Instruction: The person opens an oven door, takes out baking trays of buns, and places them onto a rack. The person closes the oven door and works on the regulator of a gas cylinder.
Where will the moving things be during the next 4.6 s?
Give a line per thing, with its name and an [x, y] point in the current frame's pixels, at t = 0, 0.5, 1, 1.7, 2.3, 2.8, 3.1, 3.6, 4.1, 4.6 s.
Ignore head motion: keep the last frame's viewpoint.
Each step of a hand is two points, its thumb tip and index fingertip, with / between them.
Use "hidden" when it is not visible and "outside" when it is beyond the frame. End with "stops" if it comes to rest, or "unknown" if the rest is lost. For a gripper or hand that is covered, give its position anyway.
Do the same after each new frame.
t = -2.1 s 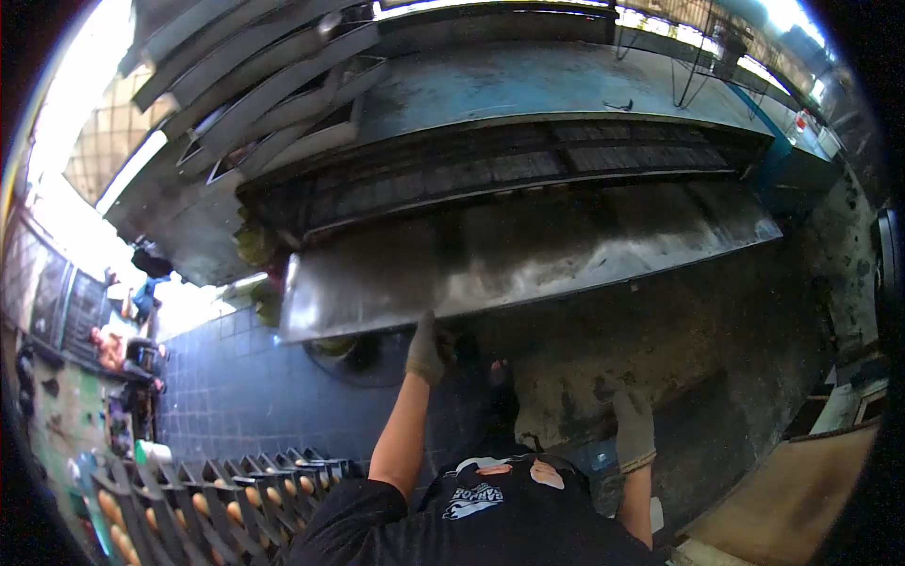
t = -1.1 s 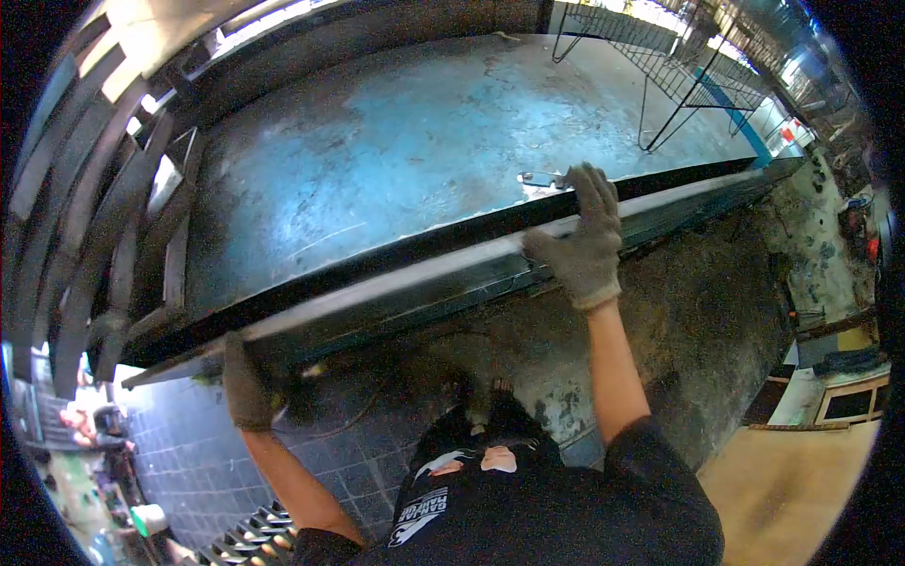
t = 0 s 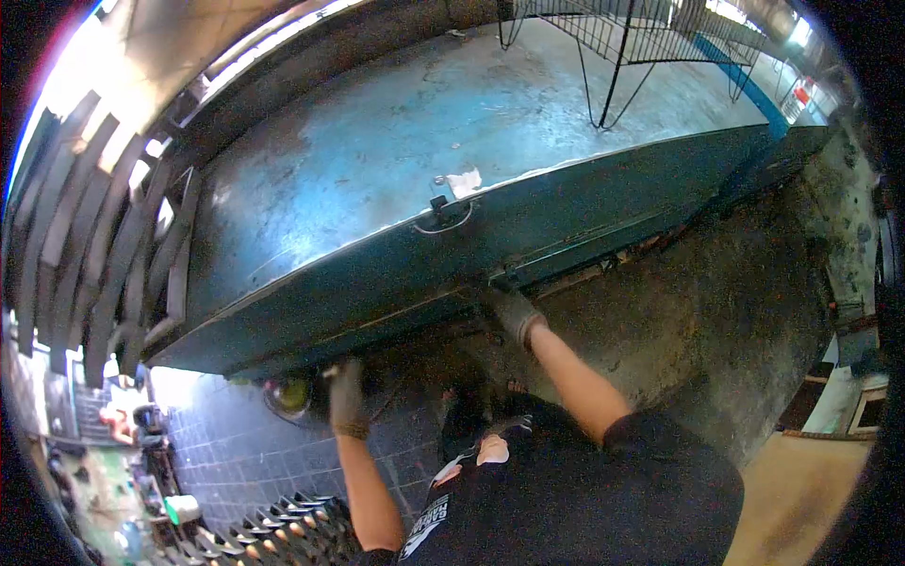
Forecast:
lower teal oven door: [474, 300] [469, 309] [502, 329] [571, 300] [571, 300] [476, 352] [490, 349] [479, 302] [482, 292] [482, 292]
metal baking tray of nine buns: hidden hidden hidden [473, 358] [459, 304] hidden hidden hidden hidden hidden
left hand: [354, 366]/[364, 357] [444, 391]/[431, 379] [459, 310]/[453, 298] [493, 428]/[487, 428] [399, 353]/[392, 346] [420, 397]/[415, 395] [426, 387]/[420, 380] [384, 325]/[373, 309] [438, 461]/[433, 468] [446, 479]/[438, 478]
right hand: [488, 296]/[477, 279] [497, 300]/[504, 278] [524, 358]/[526, 350] [538, 322]/[543, 323] [503, 371]/[499, 357] [473, 296]/[475, 288] [515, 311]/[517, 300] [514, 297]/[507, 282] [562, 357]/[562, 345] [586, 461]/[591, 455]

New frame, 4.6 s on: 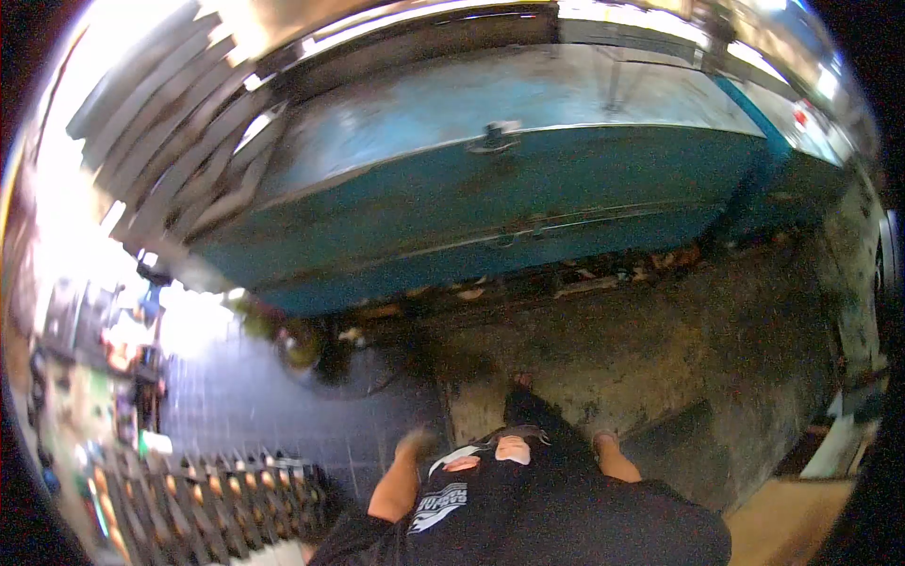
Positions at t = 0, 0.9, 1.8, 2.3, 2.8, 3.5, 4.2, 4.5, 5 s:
left hand: [440, 424]/[432, 427] outside outside outside outside outside outside outside outside
right hand: [584, 426]/[588, 426] [584, 509]/[592, 502] outside outside outside outside outside outside outside

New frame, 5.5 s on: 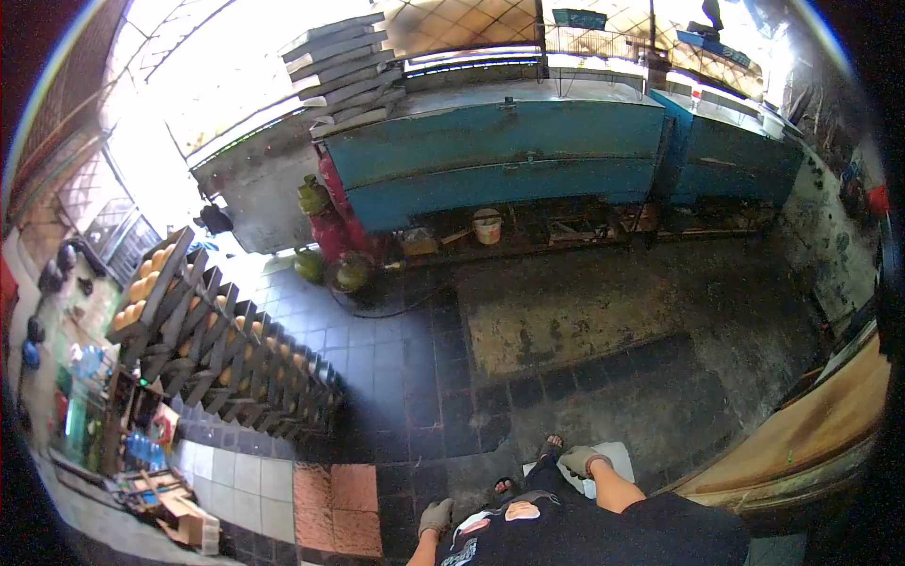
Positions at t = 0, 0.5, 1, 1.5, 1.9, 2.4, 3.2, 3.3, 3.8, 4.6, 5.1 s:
left hand: [454, 499]/[446, 504] [458, 509]/[448, 510] [461, 510]/[451, 509] [463, 511]/[454, 512] [468, 512]/[464, 510] [462, 512]/[465, 507] [468, 519]/[469, 515] [467, 514]/[466, 513] [467, 511]/[463, 509] [467, 515]/[467, 513] [465, 514]/[459, 511]

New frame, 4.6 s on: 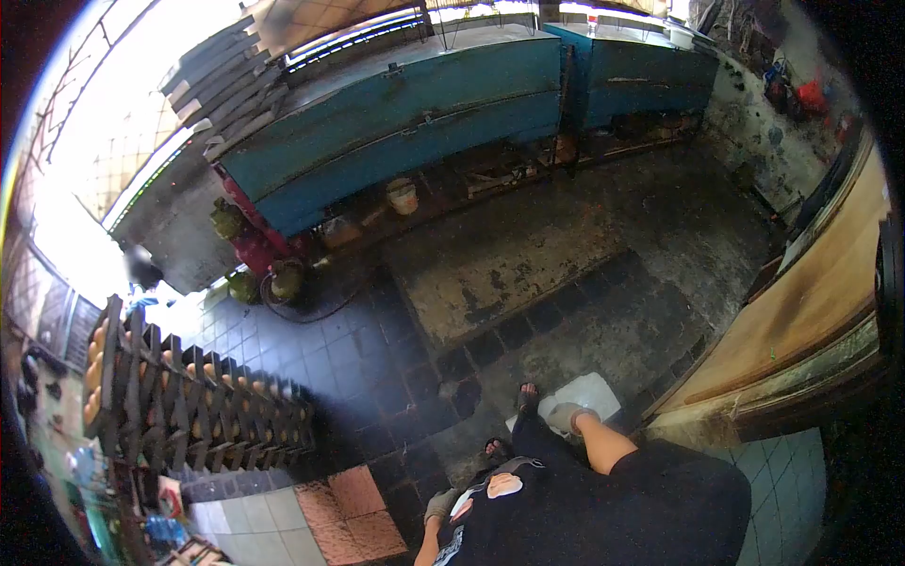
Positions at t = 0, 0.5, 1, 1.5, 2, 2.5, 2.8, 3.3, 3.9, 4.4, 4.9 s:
left hand: [460, 494]/[460, 491] [458, 493]/[452, 491] [454, 492]/[454, 489] [453, 490]/[450, 490] [457, 493]/[453, 495] [456, 491]/[453, 490] [456, 491]/[452, 491] [456, 492]/[451, 490] [455, 493]/[450, 493] [443, 490]/[442, 494] [439, 489]/[439, 498]

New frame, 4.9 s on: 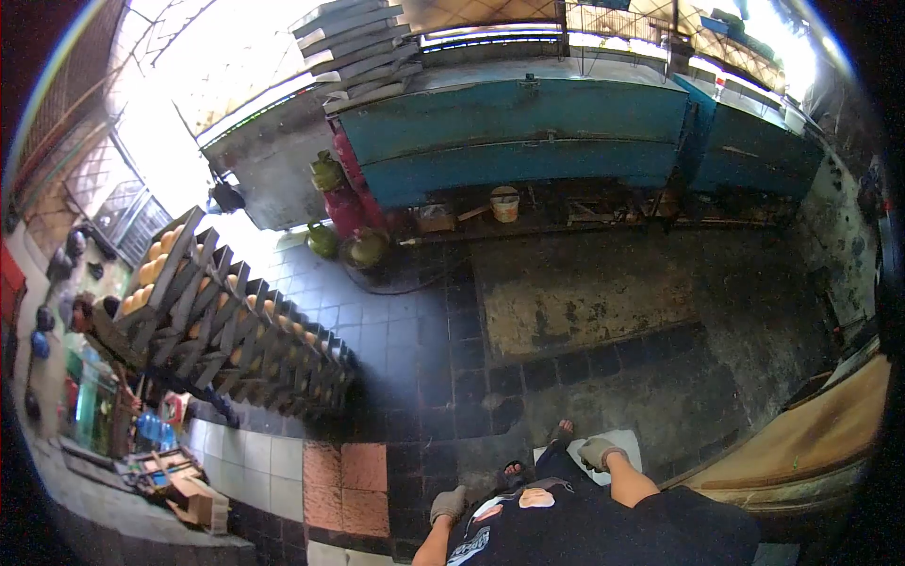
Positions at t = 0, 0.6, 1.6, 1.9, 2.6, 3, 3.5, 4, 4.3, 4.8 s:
left hand: [462, 492]/[457, 500] [474, 493]/[462, 491] [482, 397]/[474, 409] [472, 347]/[465, 360] [461, 233]/[458, 237] [484, 224]/[481, 227] [473, 202]/[473, 209] [478, 193]/[480, 199] [481, 178]/[482, 184] [476, 172]/[476, 177]
right hand: [582, 451]/[586, 459] [585, 444]/[591, 443] [591, 342]/[599, 350] [584, 310]/[589, 318] [530, 122]/[533, 125] [525, 69]/[529, 66] [532, 87]/[532, 83] [524, 71]/[525, 66] [525, 66]/[523, 60] [545, 150]/[546, 146]

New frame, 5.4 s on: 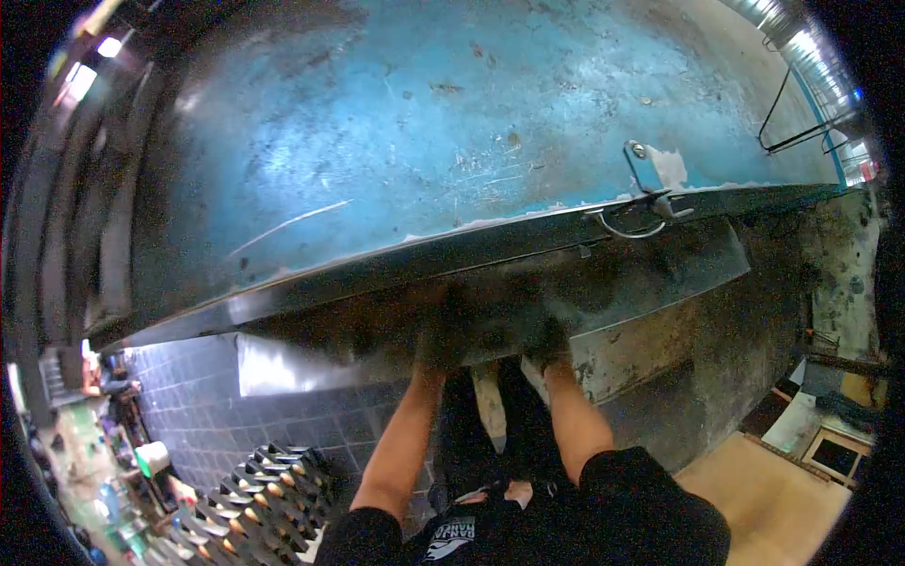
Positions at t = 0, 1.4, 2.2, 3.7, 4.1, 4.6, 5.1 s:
upper teal oven door: [544, 238] [544, 238] [502, 415] [590, 517] [590, 517] [590, 517] [604, 380]
lower teal oven door: [502, 304] [612, 291] [612, 291] [612, 291] [612, 291] hidden hidden
metal baking tray of nine buns: hidden [503, 283] [477, 309] outside [554, 525] [499, 264] [513, 195]
left hand: [470, 322]/[466, 303] [471, 378]/[465, 368] [454, 435]/[450, 423] outside outside/[516, 560] [454, 355]/[468, 337] [511, 348]/[496, 324]
right hand: [524, 327]/[524, 315] [560, 351]/[554, 337] [642, 407]/[612, 396] outside/[607, 564] [648, 516]/[649, 490] [641, 332]/[637, 316] [647, 432]/[646, 400]

